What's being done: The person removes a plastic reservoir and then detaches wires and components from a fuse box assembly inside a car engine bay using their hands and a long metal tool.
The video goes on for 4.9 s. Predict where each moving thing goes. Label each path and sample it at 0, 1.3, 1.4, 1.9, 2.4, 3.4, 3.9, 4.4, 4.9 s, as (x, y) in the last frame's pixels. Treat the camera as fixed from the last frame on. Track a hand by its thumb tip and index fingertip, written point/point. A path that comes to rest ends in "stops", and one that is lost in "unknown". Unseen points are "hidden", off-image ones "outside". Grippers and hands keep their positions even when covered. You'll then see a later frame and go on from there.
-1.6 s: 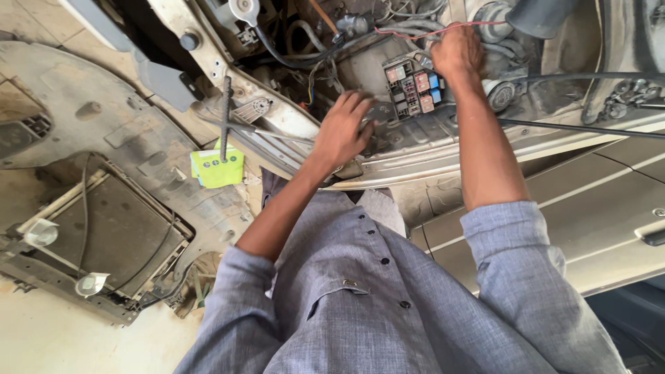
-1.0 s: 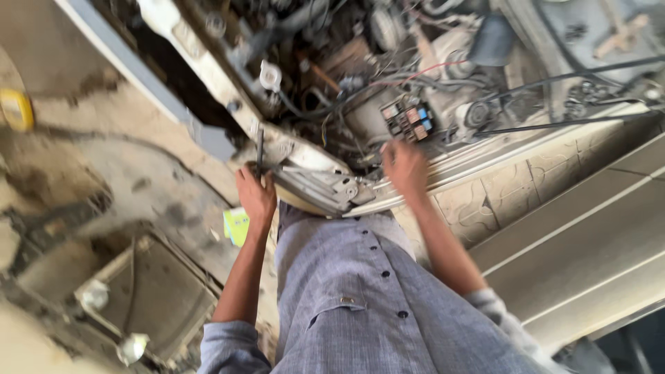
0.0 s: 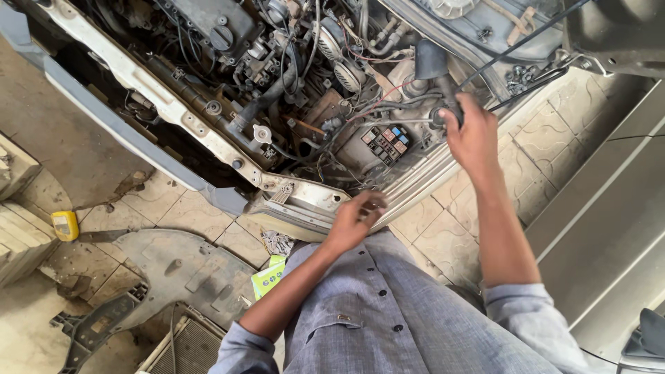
metal T-handle socket wrench: (441, 117) (413, 101) (412, 103) (414, 93) (408, 92) (411, 97) (415, 83) (406, 98) (400, 102)
left hand: (383, 212)/(386, 196) (356, 202)/(357, 194) (356, 203)/(357, 195) (354, 207)/(357, 199) (351, 208)/(355, 200) (365, 178)/(371, 166) (405, 125)/(404, 91) (399, 109)/(404, 94) (398, 108)/(400, 96)
right hand: (444, 111)/(452, 102) (428, 104)/(421, 94) (429, 104)/(417, 94) (432, 101)/(422, 87) (427, 111)/(420, 92) (409, 103)/(425, 76) (413, 96)/(425, 65) (423, 109)/(423, 85) (416, 111)/(419, 88)

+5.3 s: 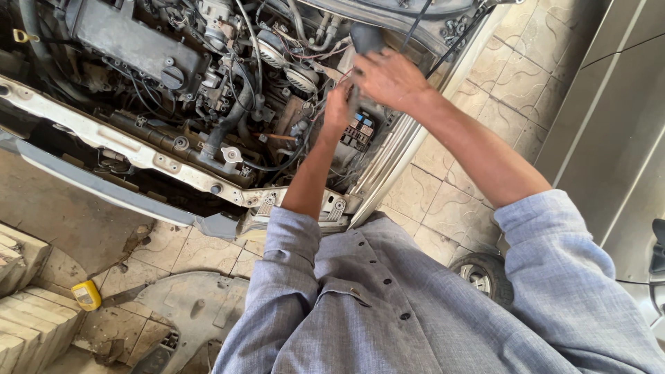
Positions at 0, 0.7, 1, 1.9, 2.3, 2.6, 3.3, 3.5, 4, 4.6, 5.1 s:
metal T-handle socket wrench: (355, 85) (352, 70) (356, 74) (356, 86) (359, 76) (353, 82) (352, 71) (342, 72) (346, 81) (351, 77) (349, 82)
right hand: (370, 80)/(352, 67) (371, 84)/(353, 62) (361, 78)/(361, 58) (376, 84)/(354, 67) (363, 77)/(354, 54) (366, 85)/(372, 62) (375, 84)/(357, 64) (374, 84)/(358, 80) (362, 84)/(359, 58) (369, 81)/(359, 68) (371, 83)/(357, 76)

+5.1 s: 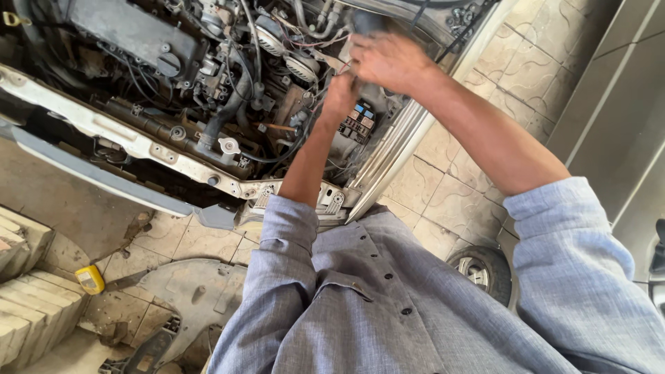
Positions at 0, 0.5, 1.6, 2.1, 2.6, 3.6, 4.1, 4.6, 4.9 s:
metal T-handle socket wrench: (354, 71) (354, 71) (360, 77) (356, 75) (351, 62) (350, 57) (355, 65) (365, 83) (351, 83)
left hand: (361, 79)/(360, 76) (361, 79)/(358, 73) (366, 82)/(363, 78) (362, 80)/(360, 78) (362, 81)/(359, 79) (364, 83)/(361, 80) (368, 84)/(357, 87) (360, 87)/(358, 83) (351, 89)/(353, 85)
right hand: (377, 72)/(362, 64) (379, 63)/(358, 55) (373, 70)/(367, 42) (371, 73)/(369, 55) (390, 68)/(379, 65) (383, 71)/(361, 66) (395, 85)/(355, 65) (373, 98)/(358, 59) (348, 95)/(365, 56)

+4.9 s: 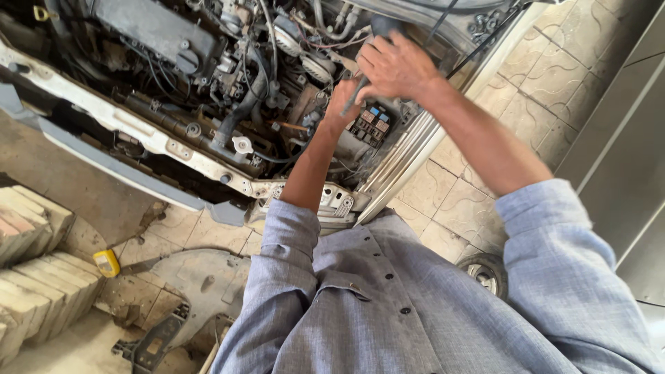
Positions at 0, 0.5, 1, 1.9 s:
metal T-handle socket wrench: (361, 86) (348, 66) (349, 80) (374, 75)
left hand: (360, 92)/(363, 87) (362, 89)/(362, 80) (366, 97)/(369, 94) (374, 93)/(378, 92)
right hand: (357, 99)/(377, 61) (338, 67)/(375, 82) (400, 80)/(353, 79) (372, 82)/(379, 66)

